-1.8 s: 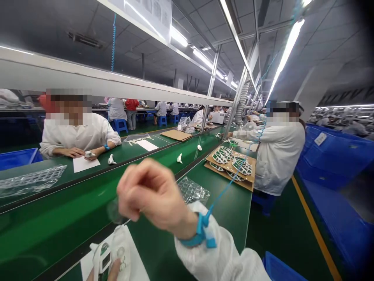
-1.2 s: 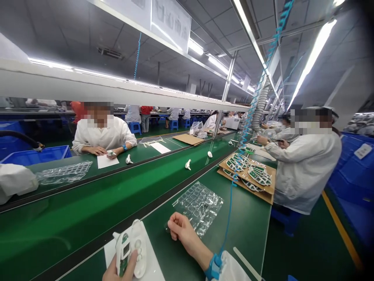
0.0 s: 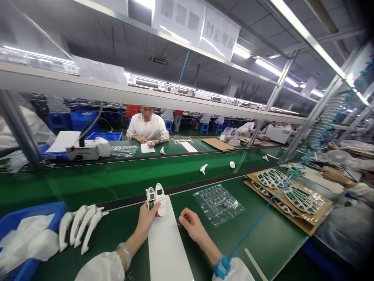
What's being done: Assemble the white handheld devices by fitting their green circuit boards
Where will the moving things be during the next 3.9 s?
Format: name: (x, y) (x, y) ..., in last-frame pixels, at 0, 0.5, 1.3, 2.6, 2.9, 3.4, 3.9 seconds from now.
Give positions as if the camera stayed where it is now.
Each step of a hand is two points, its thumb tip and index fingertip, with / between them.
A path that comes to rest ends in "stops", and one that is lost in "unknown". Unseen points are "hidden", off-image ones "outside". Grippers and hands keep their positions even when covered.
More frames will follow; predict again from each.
white device body with green circuit board: (151, 196) (66, 232) outside outside outside outside hidden
white front cover with buttons: (160, 199) (90, 220) outside outside outside outside hidden
small clear display lens: (179, 224) hidden hidden hidden outside outside hidden
left hand: (162, 200)/(160, 203) (90, 229)/(90, 218) outside outside outside outside unknown
right hand: (179, 216)/(184, 220) (160, 235)/(169, 238) (102, 273)/(108, 255) outside outside outside unknown

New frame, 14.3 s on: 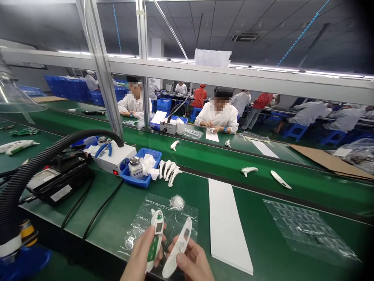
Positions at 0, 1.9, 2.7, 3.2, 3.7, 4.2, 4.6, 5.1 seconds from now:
white device body with green circuit board: (156, 237) hidden (219, 220) (220, 223) (211, 231) (212, 233) (210, 227) (218, 190)
white front cover with buttons: (178, 247) hidden (222, 222) (221, 223) (212, 231) (213, 233) (211, 227) (218, 190)
right hand: (177, 258)/(172, 245) (238, 216)/(233, 217) (239, 218)/(234, 218) (234, 216)/(236, 220) (217, 215)/(218, 222) (217, 214)/(218, 222) (215, 216)/(218, 219) (221, 180)/(216, 181)

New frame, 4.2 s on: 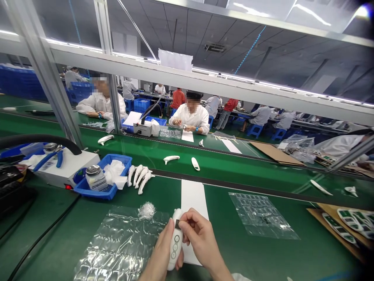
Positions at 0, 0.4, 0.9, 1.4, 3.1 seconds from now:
white device body with green circuit board: (174, 240) (173, 234) (185, 192) (150, 151) hidden
white front cover with buttons: (176, 240) (175, 234) (185, 192) (150, 151) hidden
white device body with green circuit board: (171, 158) (171, 158) (171, 158) hidden (54, 277)
white front cover with buttons: (195, 163) (195, 163) (195, 163) (195, 163) outside
left hand: (171, 216)/(185, 241) (177, 223)/(182, 237) (183, 180)/(184, 192) (162, 153)/(159, 152) (104, 267)/(111, 248)
right hand: (180, 219)/(181, 227) (178, 222)/(182, 223) (188, 182)/(185, 183) (186, 159)/(188, 161) (151, 205)/(156, 215)

